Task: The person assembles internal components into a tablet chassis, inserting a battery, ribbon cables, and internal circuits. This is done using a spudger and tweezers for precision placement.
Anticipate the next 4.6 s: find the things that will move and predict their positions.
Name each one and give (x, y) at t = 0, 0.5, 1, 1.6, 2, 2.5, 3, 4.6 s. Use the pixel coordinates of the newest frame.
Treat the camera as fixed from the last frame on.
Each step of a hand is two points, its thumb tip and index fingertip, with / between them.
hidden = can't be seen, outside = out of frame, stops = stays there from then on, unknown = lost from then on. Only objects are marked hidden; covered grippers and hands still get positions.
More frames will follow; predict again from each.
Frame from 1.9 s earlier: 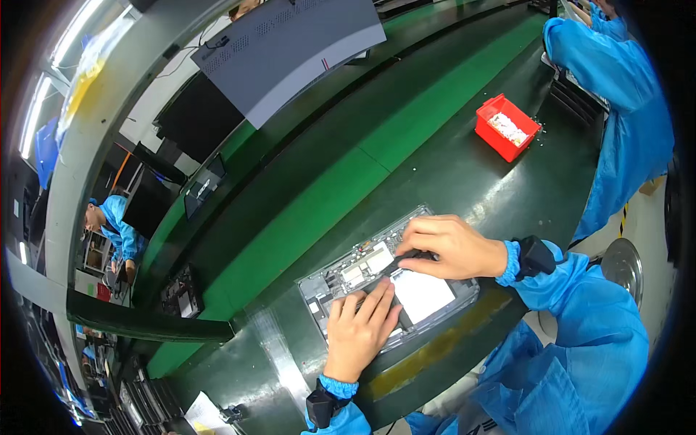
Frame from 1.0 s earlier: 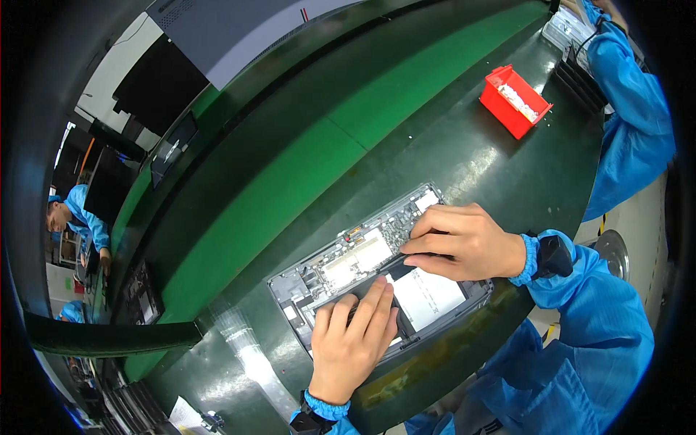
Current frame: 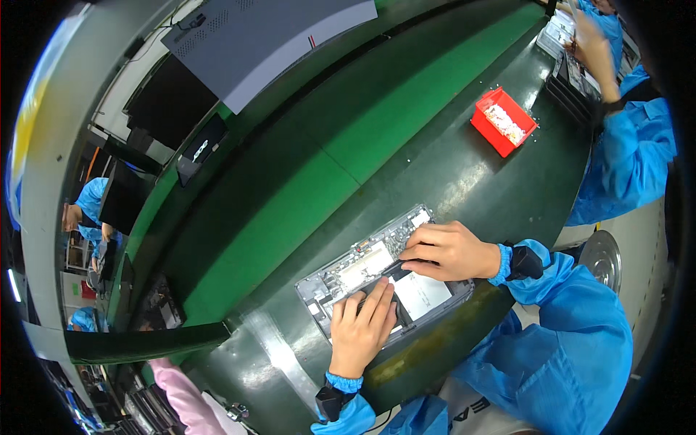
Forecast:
left hand: (387, 307)/(389, 288) (187, 434)/(176, 421) (452, 278)/(471, 264) (389, 299)/(385, 283) (391, 319)/(391, 296) (393, 320)/(391, 294) stops
right hand: (408, 268)/(406, 259) (411, 264)/(407, 259) (388, 254)/(382, 240) (400, 260)/(398, 247) (410, 274)/(405, 263) (413, 272)/(400, 262) (416, 270)/(418, 256) (387, 271)/(388, 244)

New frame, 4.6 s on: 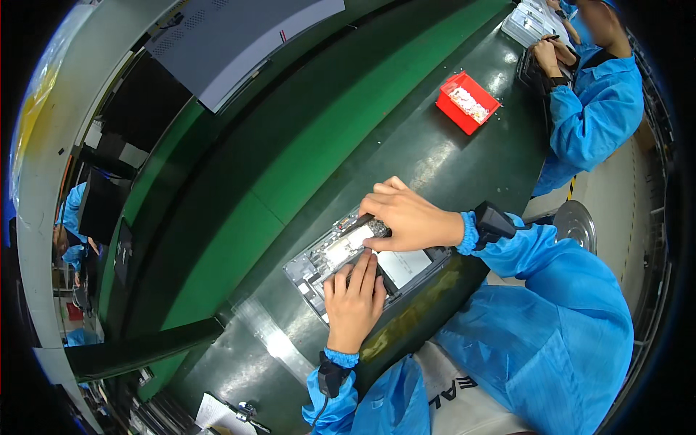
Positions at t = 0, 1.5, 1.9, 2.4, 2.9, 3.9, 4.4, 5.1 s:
open tablet chassis with battery: (368, 262) (368, 262) (368, 262) (368, 262) (368, 262) (368, 262) (358, 252) (272, 189)
black tweezers: (377, 231) (458, 327) (462, 292) (452, 283) (464, 270) (427, 228) (433, 222) (430, 253)
small piece of yellow tape: hidden hidden hidden hidden (422, 285) (378, 270) (354, 264) hidden
left hand: (375, 281)/(373, 258) (423, 338)/(428, 323) (434, 323)/(428, 312) (438, 312)/(431, 292) (420, 319)/(420, 297) (368, 303)/(348, 283) (279, 305)/(264, 289) (359, 275)/(354, 259)
right hand: (370, 240)/(369, 218) (454, 336)/(445, 326) (456, 304)/(453, 294) (443, 291)/(438, 280) (454, 283)/(451, 269) (418, 240)/(417, 233) (433, 223)/(426, 223) (430, 262)/(425, 250)

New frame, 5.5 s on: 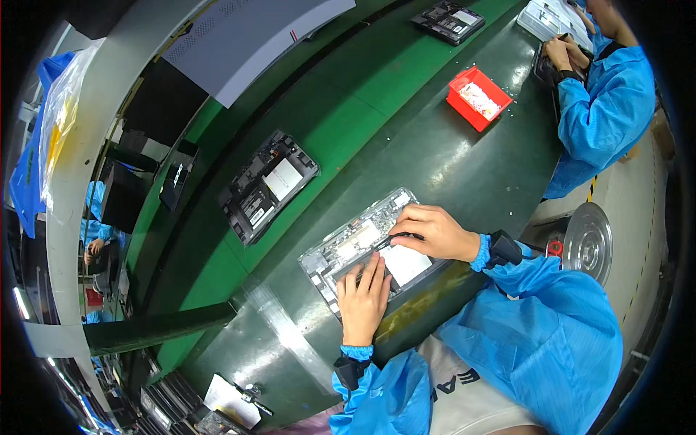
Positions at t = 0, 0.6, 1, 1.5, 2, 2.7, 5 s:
black tweezers: (394, 238) (386, 241) (386, 240) (385, 240) (385, 240) (384, 240) (381, 228)
right hand: (398, 243)/(396, 234) (394, 244)/(393, 234) (394, 242)/(393, 234) (394, 242)/(392, 234) (394, 242)/(392, 233) (394, 243)/(391, 235) (386, 235)/(391, 225)

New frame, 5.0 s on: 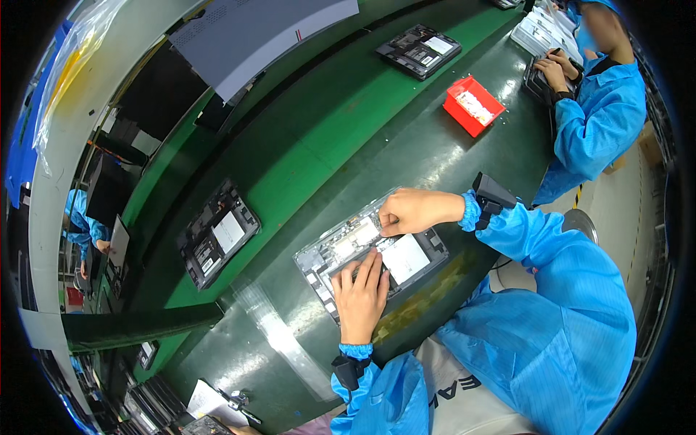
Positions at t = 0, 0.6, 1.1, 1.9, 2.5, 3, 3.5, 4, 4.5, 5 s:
black tweezers: (380, 228) (381, 227) (382, 230) (389, 250) (378, 253) (441, 313) (445, 280) (445, 285) (441, 294) (440, 293)
left hand: (385, 275)/(378, 256) (384, 274)/(378, 256) (381, 274)/(375, 258) (375, 276)/(376, 255) (364, 276)/(368, 255) (418, 320)/(417, 316) (429, 315)/(421, 295) stops
right hand: (385, 235)/(390, 227) (385, 232)/(389, 226) (385, 234)/(389, 224) (394, 246)/(377, 239) (389, 245)/(368, 238) (436, 325)/(429, 315) (436, 288)/(436, 279) (437, 294)/(435, 282) (432, 299)/(426, 290) (434, 298)/(428, 291)

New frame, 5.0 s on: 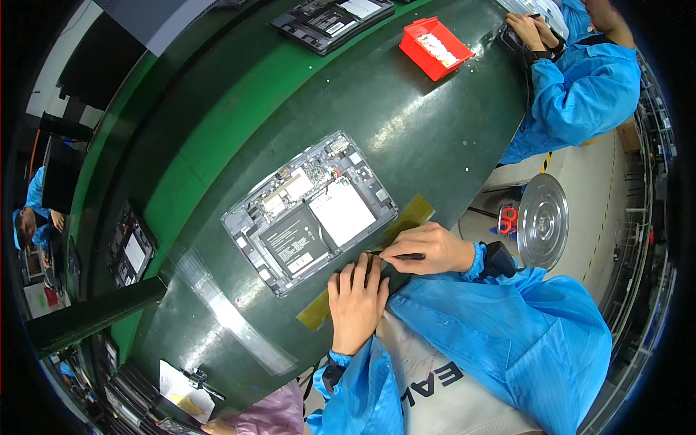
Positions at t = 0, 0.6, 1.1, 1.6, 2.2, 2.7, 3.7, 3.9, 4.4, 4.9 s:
open tablet chassis with battery: (310, 213) (310, 213) (310, 213) (310, 213) (310, 213) (310, 213) (310, 213) (310, 213) (300, 208) (166, 165)
black tweezers: (400, 256) (384, 213) (357, 213) (387, 202) (402, 236) (393, 252) (320, 134) (320, 132) (375, 154) (361, 142)
small piece of yellow tape: hidden (338, 222) (317, 226) (317, 225) (317, 225) (317, 225) hidden hidden (314, 217) hidden
left hand: (383, 281)/(376, 259) (331, 268)/(323, 243) (334, 261)/(323, 235) (339, 264)/(341, 242) (367, 286)/(369, 266) (372, 290)/(371, 267) (341, 209)/(344, 183) (341, 199)/(340, 182) (257, 268)/(236, 258) (125, 193)/(110, 191)
right hand: (394, 262)/(386, 254) (373, 228)/(367, 211) (350, 226)/(343, 214) (377, 216)/(371, 202) (392, 248)/(388, 236) (386, 263)/(376, 251) (325, 148)/(309, 97) (323, 143)/(313, 97) (379, 159)/(381, 171) (363, 142)/(357, 154)

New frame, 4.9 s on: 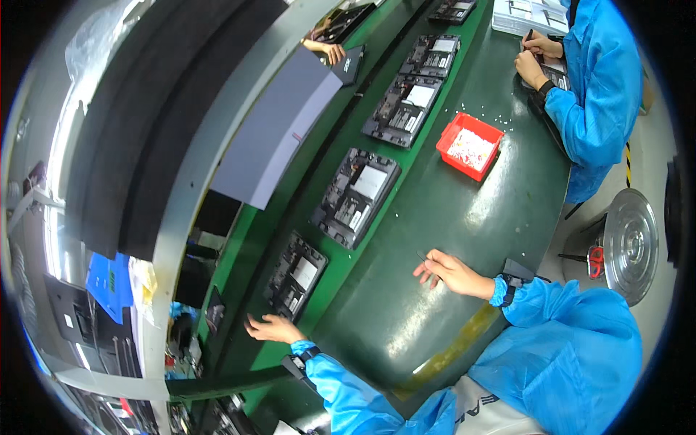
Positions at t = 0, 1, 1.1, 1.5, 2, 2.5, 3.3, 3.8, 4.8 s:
open tablet chassis with battery: (356, 198) (393, 316) (394, 319) (388, 325) stops
black tweezers: (425, 261) (457, 286) (453, 292) (415, 304) (398, 322) (399, 311) (400, 310) (398, 311) (403, 294)
left hand: (259, 318)/(247, 319) (358, 359)/(356, 352) (364, 361)/(360, 353) (410, 338)/(399, 327) (412, 339)/(400, 332) (414, 336)/(401, 325) stops
right hand: (426, 262)/(426, 271) (461, 292)/(458, 285) (457, 294)/(453, 288) (433, 304)/(424, 297) (403, 329)/(393, 317) (410, 310)/(398, 306) (410, 308)/(400, 306) (409, 308)/(399, 305) (400, 302)/(402, 295)

